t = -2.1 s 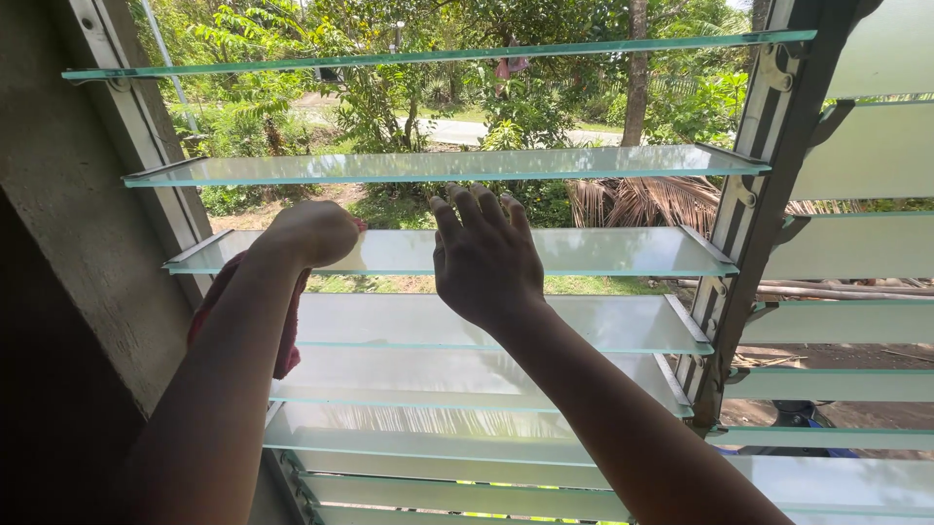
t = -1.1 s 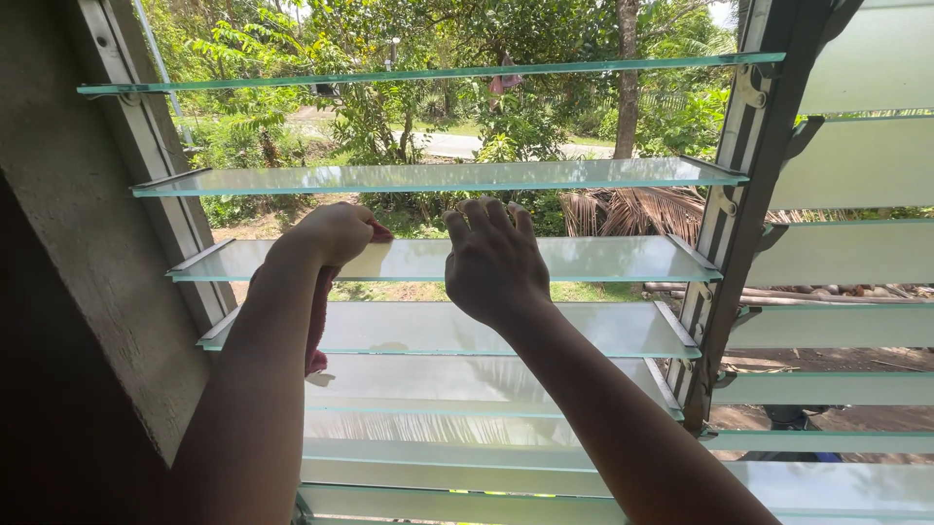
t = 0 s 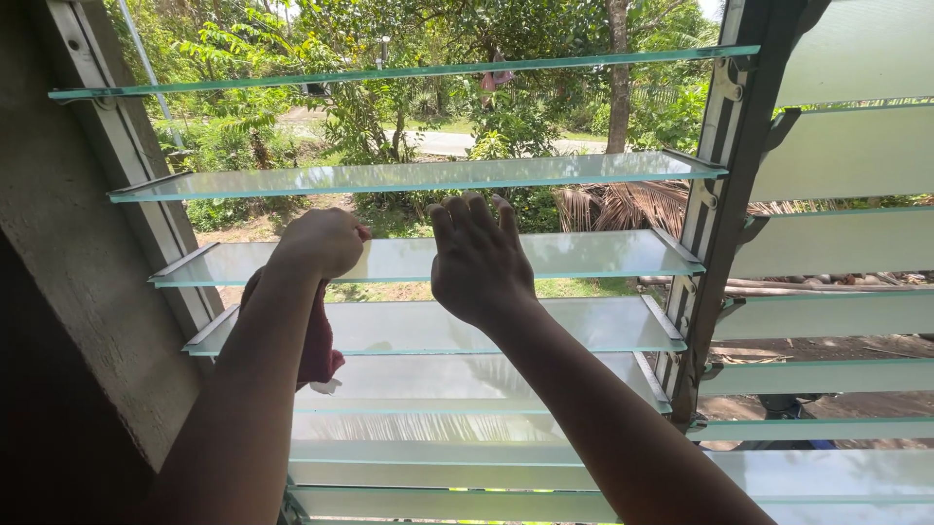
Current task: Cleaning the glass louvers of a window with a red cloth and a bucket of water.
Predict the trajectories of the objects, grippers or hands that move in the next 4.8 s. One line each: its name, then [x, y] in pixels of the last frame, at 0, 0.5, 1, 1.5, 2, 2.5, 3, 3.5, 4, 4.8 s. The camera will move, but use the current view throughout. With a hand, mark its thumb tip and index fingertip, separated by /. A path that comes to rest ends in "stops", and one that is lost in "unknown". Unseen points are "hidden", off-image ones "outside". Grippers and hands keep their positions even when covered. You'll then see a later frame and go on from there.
red striped cloth: [317, 332] [320, 343] [334, 363] [357, 410] [419, 405] [384, 329] [357, 328] [347, 320] [358, 311] [390, 321]
left hand: [353, 236]/[365, 235] [375, 233]/[387, 232] [376, 233]/[392, 234] [386, 254]/[413, 248] [440, 300]/[457, 294] [412, 222]/[401, 221] [371, 220]/[344, 219] [359, 225]/[330, 217] [370, 227]/[360, 230] [429, 236]/[419, 241]
right hand: [448, 250]/[436, 208] [453, 248]/[438, 207] [453, 246]/[440, 206] [459, 240]/[442, 200] [493, 259]/[459, 226] [527, 244]/[533, 204] [530, 246]/[535, 202] stops

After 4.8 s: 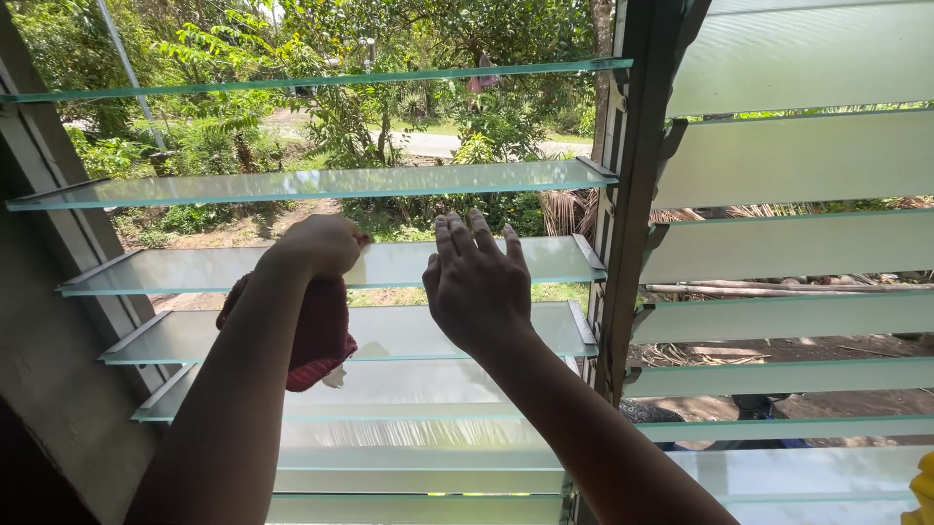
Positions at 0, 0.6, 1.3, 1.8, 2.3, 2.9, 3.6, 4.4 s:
red striped cloth: [318, 328] [308, 364] [331, 367] [355, 398] [429, 389] [424, 368] [428, 367] [340, 337]
frosted glass window louvers: [376, 264] [376, 264] [376, 264] [376, 264] [361, 264] [336, 264] [344, 261] [369, 269]
left hand: [357, 245]/[351, 250] [341, 268]/[371, 256] [371, 272]/[392, 267] [360, 305]/[387, 274] [431, 299]/[453, 256] [436, 254]/[455, 234] [439, 259]/[451, 244] [331, 240]/[322, 240]
right hand: [437, 260]/[444, 221] [437, 261]/[445, 222] [437, 257]/[444, 215] [467, 275]/[466, 217] [473, 280]/[489, 213] [462, 265]/[487, 199] [490, 255]/[493, 220] [492, 277]/[497, 231]

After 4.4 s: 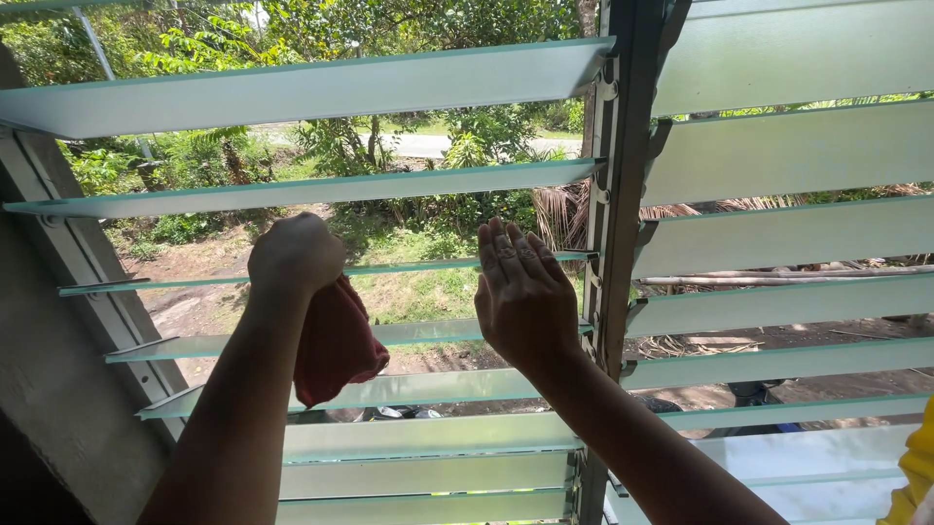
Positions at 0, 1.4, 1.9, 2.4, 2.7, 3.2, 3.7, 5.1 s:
red striped cloth: [336, 338] [397, 319] [374, 326] [399, 323] [411, 317] [406, 321] [398, 330] [430, 349]
frosted glass window louvers: [362, 270] [294, 266] stops
left hand: [323, 242]/[314, 243] [437, 246]/[415, 253] [405, 241]/[401, 252] [416, 242]/[418, 244] [441, 236]/[437, 240] [434, 250]/[445, 248] [419, 242]/[426, 245] [479, 255]/[489, 253]
right hand: [483, 273]/[486, 228] [507, 254]/[507, 205] [508, 255]/[508, 205] [507, 252]/[502, 205] [503, 248]/[497, 202] [501, 251]/[496, 206] [511, 250]/[514, 205] [552, 252]/[531, 205]

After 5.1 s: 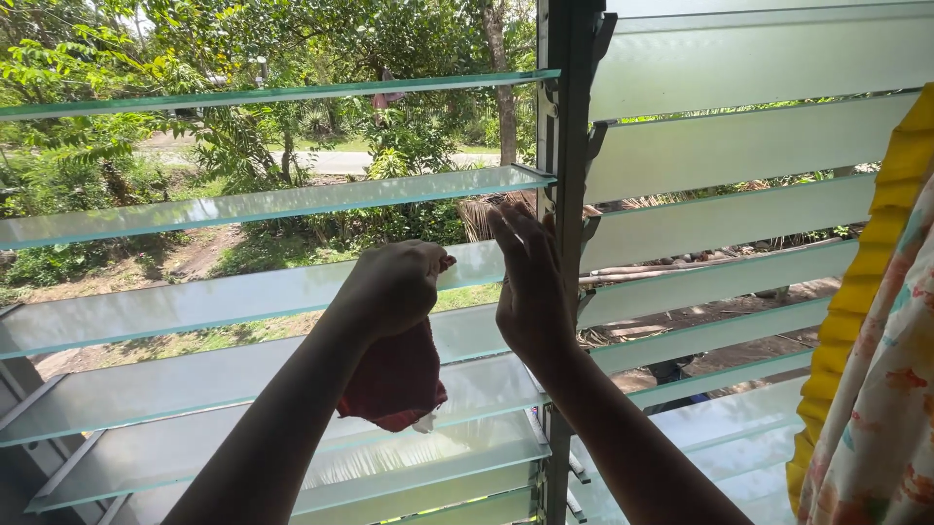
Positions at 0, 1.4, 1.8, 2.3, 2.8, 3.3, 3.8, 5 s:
red striped cloth: [394, 372] [436, 363] [456, 328] [501, 373] [453, 388] [393, 379] [403, 375] [418, 381]
left hand: [435, 269]/[443, 267] [402, 238]/[407, 217] [398, 220]/[395, 206] [480, 357]/[459, 384] [400, 259]/[408, 245] [431, 260]/[408, 249] [423, 253]/[415, 257] [466, 263]/[466, 257]
right hand: [509, 260]/[487, 216] [444, 383]/[459, 313] [508, 307]/[514, 298] [526, 241]/[522, 245] [502, 246]/[494, 216] [556, 260]/[585, 209] [561, 258]/[578, 210] [559, 256]/[576, 207]

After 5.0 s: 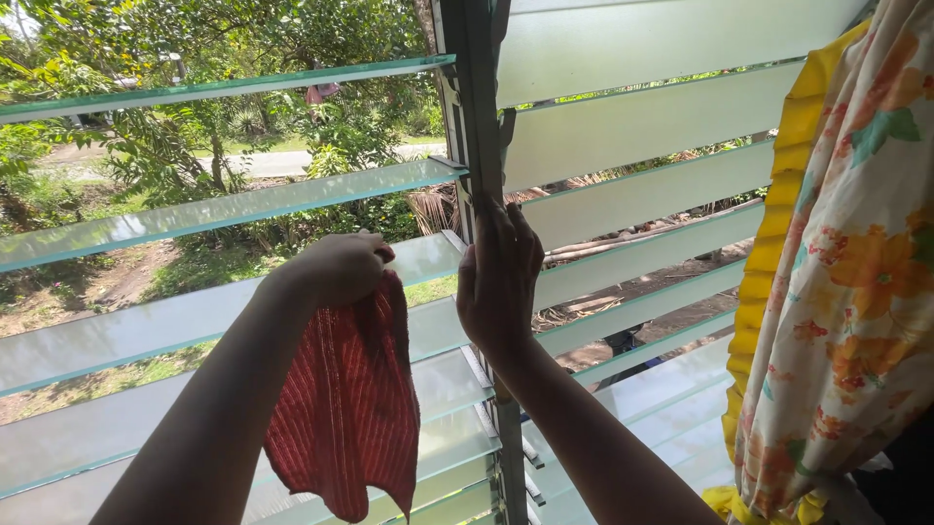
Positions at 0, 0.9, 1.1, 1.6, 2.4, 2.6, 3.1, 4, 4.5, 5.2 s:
red striped cloth: [347, 391] [402, 365] [408, 363] [421, 362] [423, 373] [434, 376] [434, 383] [440, 385] [441, 401] [352, 409]
left hand: [388, 265]/[390, 258] [401, 258]/[394, 261] [423, 244]/[419, 248] [434, 219]/[447, 225] [453, 246]/[462, 248] [458, 255]/[469, 250] [465, 265]/[473, 260] [474, 258]/[466, 255] [444, 285]/[444, 244] [403, 247]/[408, 248]
right hand: [473, 250]/[482, 199] [477, 251]/[485, 202] [476, 252]/[486, 200] [482, 252]/[485, 198] [484, 258]/[488, 200] [485, 258]/[488, 200] [481, 262]/[484, 209] [481, 265]/[482, 212] [478, 272]/[476, 218] [466, 293]/[459, 239]

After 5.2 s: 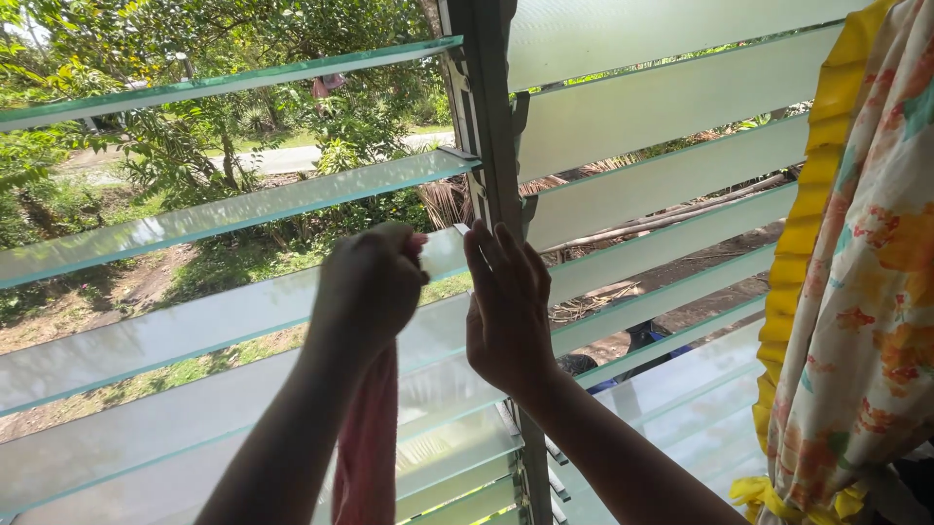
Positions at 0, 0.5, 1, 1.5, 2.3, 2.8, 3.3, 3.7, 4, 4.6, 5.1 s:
red striped cloth: [369, 416] [423, 381] [403, 399] [346, 416] [344, 420] [315, 442] [236, 476] [270, 455] [240, 474] [168, 518] [317, 499]
left hand: [415, 248]/[420, 249] [405, 241]/[399, 248] [427, 234]/[405, 238] [335, 263]/[326, 259] [375, 269]/[382, 278] [332, 283]/[340, 286] [251, 299]/[258, 306] [265, 308]/[272, 314] [200, 309]/[215, 314] [74, 346]/[58, 393] [253, 340]/[278, 374]
right hand: [480, 293]/[472, 238] [475, 291]/[451, 242] [466, 287]/[449, 241] [408, 298]/[364, 245] [405, 318]/[390, 250] [371, 313]/[334, 246] [274, 305]/[261, 248] [272, 305]/[280, 237] [253, 317]/[288, 272] [247, 332]/[287, 279] [341, 389]/[312, 340]

